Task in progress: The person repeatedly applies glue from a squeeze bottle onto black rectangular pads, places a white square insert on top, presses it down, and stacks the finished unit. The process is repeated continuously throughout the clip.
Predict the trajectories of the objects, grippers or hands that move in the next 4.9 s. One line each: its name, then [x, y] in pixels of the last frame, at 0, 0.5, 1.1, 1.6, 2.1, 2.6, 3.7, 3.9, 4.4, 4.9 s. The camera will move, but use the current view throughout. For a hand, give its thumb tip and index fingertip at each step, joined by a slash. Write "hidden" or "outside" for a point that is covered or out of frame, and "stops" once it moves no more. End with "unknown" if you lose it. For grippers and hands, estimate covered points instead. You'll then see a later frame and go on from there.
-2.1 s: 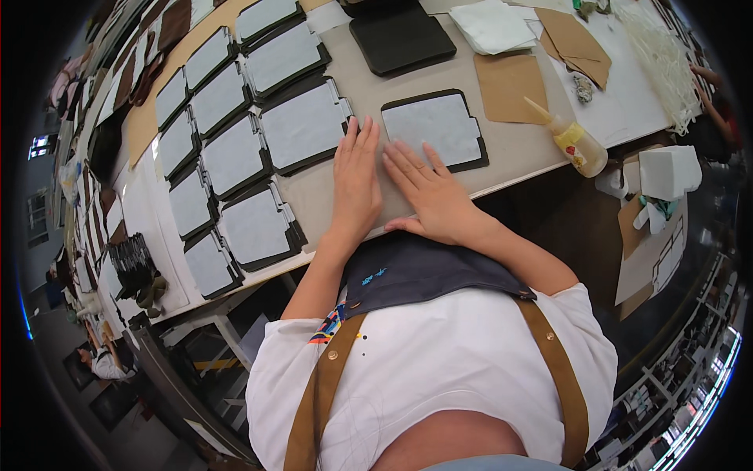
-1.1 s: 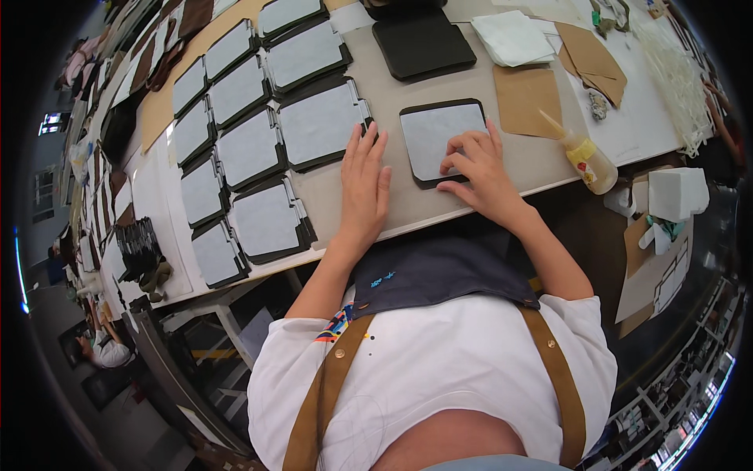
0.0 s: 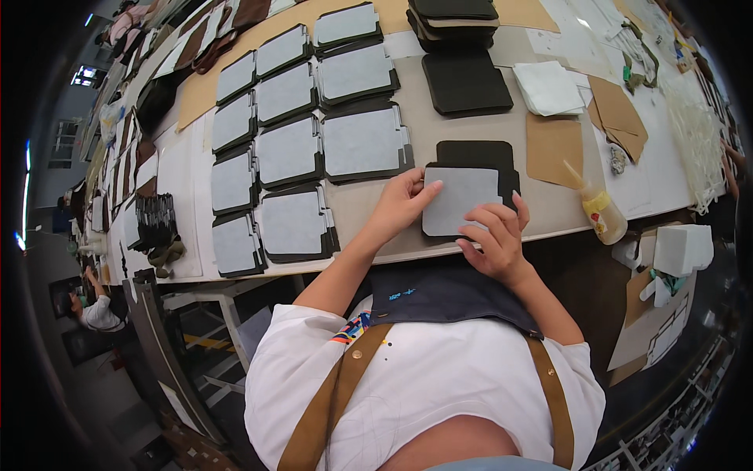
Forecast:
black pad with white insert: [464, 203] [366, 77] [356, 75] stops
glue squeeze bottle with yellow label: [601, 214] [601, 214] [598, 213] [620, 214] [574, 187] [569, 188] [543, 185] [526, 181] [516, 158] [510, 140]
left hand: [439, 182]/[439, 184] [340, 61]/[338, 65] [346, 83]/[342, 68] [436, 133]/[440, 122] [429, 133]/[418, 137] stops
right hand: [461, 235]/[465, 232] [509, 200]/[512, 189] [604, 216]/[627, 213] [627, 227]/[638, 214] [575, 196]/[605, 179] [569, 196]/[601, 181] [538, 195]/[575, 174] [520, 192]/[558, 167] [516, 174]/[549, 135] [518, 150]/[535, 107]

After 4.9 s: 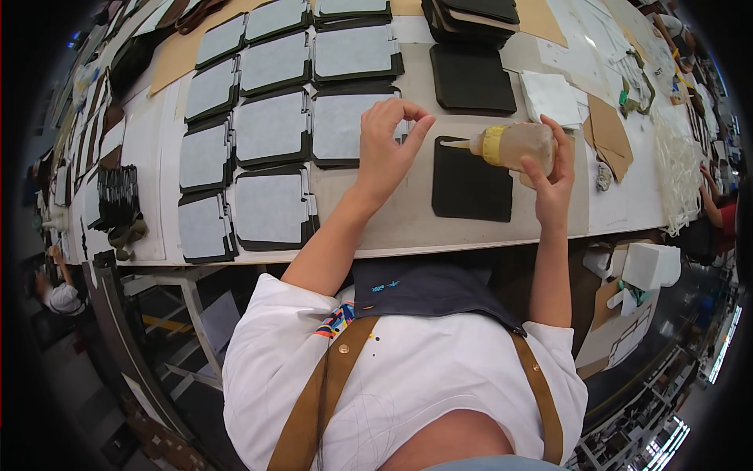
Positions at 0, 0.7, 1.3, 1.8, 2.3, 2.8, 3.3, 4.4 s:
glue squeeze bottle with yellow label: [516, 147] [515, 190] [580, 163] [576, 168] [579, 182] [578, 198] [573, 198] [545, 268]
right hand: [521, 158]/[543, 118] [525, 203]/[533, 152] [592, 169]/[602, 145] [582, 172]/[597, 146] [582, 192]/[600, 160] [582, 209]/[600, 174] [579, 210]/[594, 171] [543, 286]/[573, 266]

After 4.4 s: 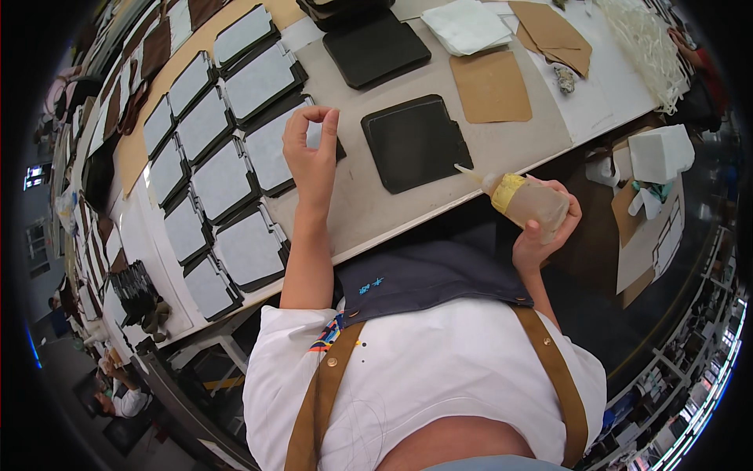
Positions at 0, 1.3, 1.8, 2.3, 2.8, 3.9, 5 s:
white square insert sheet: hidden hidden [459, 22] [449, 19] [458, 24] [472, 141] [435, 173]
glue squeeze bottle with yellow label: [527, 204] [562, 136] stops
left hand: [336, 113]/[331, 120] [341, 117]/[342, 118] [435, 61]/[437, 61] [442, 29]/[439, 41] [446, 28]/[439, 42] [435, 128]/[465, 137] [395, 151]/[407, 175]
right hand: [531, 225]/[563, 189] [488, 75]/[496, 45] [459, 33]/[462, 35] [449, 29]/[458, 27] [466, 14]/[479, 24] [439, 180]/[450, 105] [464, 162]/[458, 155]

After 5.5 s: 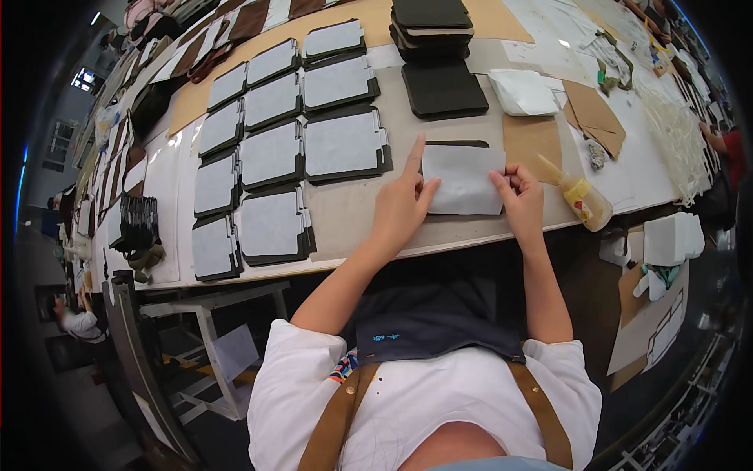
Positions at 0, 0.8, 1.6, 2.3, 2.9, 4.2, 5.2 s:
black rectangular pad: [459, 175] [459, 175] [459, 175] [459, 175] [459, 175] [459, 175] [445, 201]
white square insert sheet: [462, 180] [458, 177] [456, 177] [454, 178] [456, 177] [455, 175] [445, 200]
left hand: [436, 182]/[422, 140] [438, 183]/[427, 164] [437, 184]/[424, 164] [433, 185]/[423, 165] [433, 180]/[429, 142] [416, 232]/[422, 192] [420, 190]/[423, 184]
right hand: [492, 175]/[497, 176] [487, 167]/[495, 172] [487, 172]/[487, 159] [485, 174]/[486, 163] [473, 180]/[482, 144] [475, 223]/[480, 202] [465, 230]/[466, 221]

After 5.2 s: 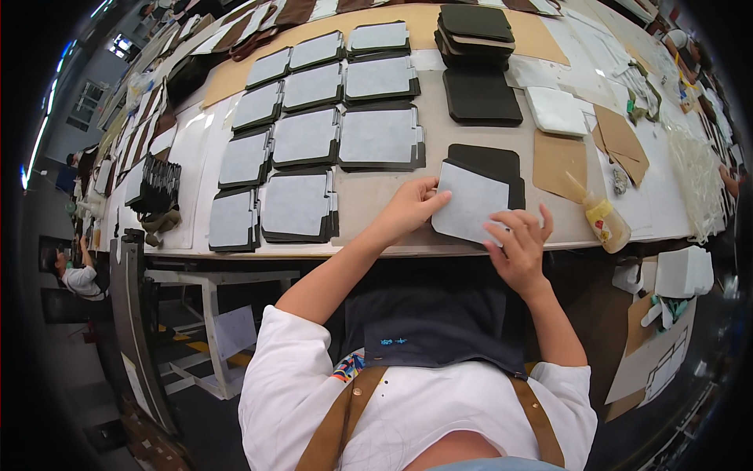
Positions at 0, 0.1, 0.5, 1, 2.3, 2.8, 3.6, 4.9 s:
black rectangular pad: [472, 205] [461, 196] [379, 138] stops
white square insert sheet: [472, 204] [461, 193] [378, 137] stops
black rectangular pad: [485, 179] [485, 179] [485, 179] [485, 179] [492, 195] stops
glue squeeze bottle with yellow label: [605, 223] [605, 223] [605, 223] [605, 223] [581, 201] [580, 201] [578, 201] [517, 175]
left hand: [449, 190]/[452, 186] [437, 180]/[437, 176] [354, 127]/[352, 129] [349, 133]/[344, 111] [471, 202]/[474, 167] [453, 174]/[456, 149] [428, 158]/[436, 137] [426, 155]/[435, 135]
right hand: [488, 235]/[491, 225] [512, 216]/[517, 204] [531, 203]/[534, 196] [605, 219]/[619, 207] [582, 203]/[608, 191] [585, 203]/[609, 194] [582, 203]/[608, 194] [512, 184]/[547, 148]

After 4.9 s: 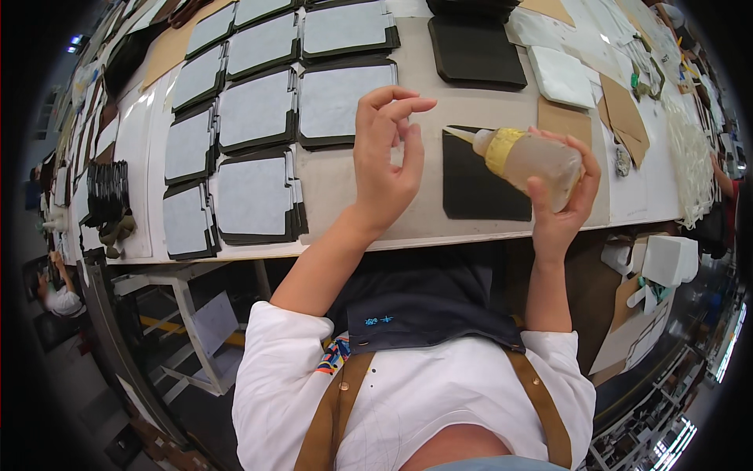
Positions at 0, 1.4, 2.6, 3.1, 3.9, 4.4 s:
glue squeeze bottle with yellow label: [531, 165] [585, 164] [600, 159] [605, 171] [600, 184] [608, 229]
right hand: [522, 174]/[567, 134] [619, 176]/[590, 128] [614, 169]/[616, 126] [618, 184]/[625, 139] [618, 202]/[616, 146] [631, 247]/[626, 202]

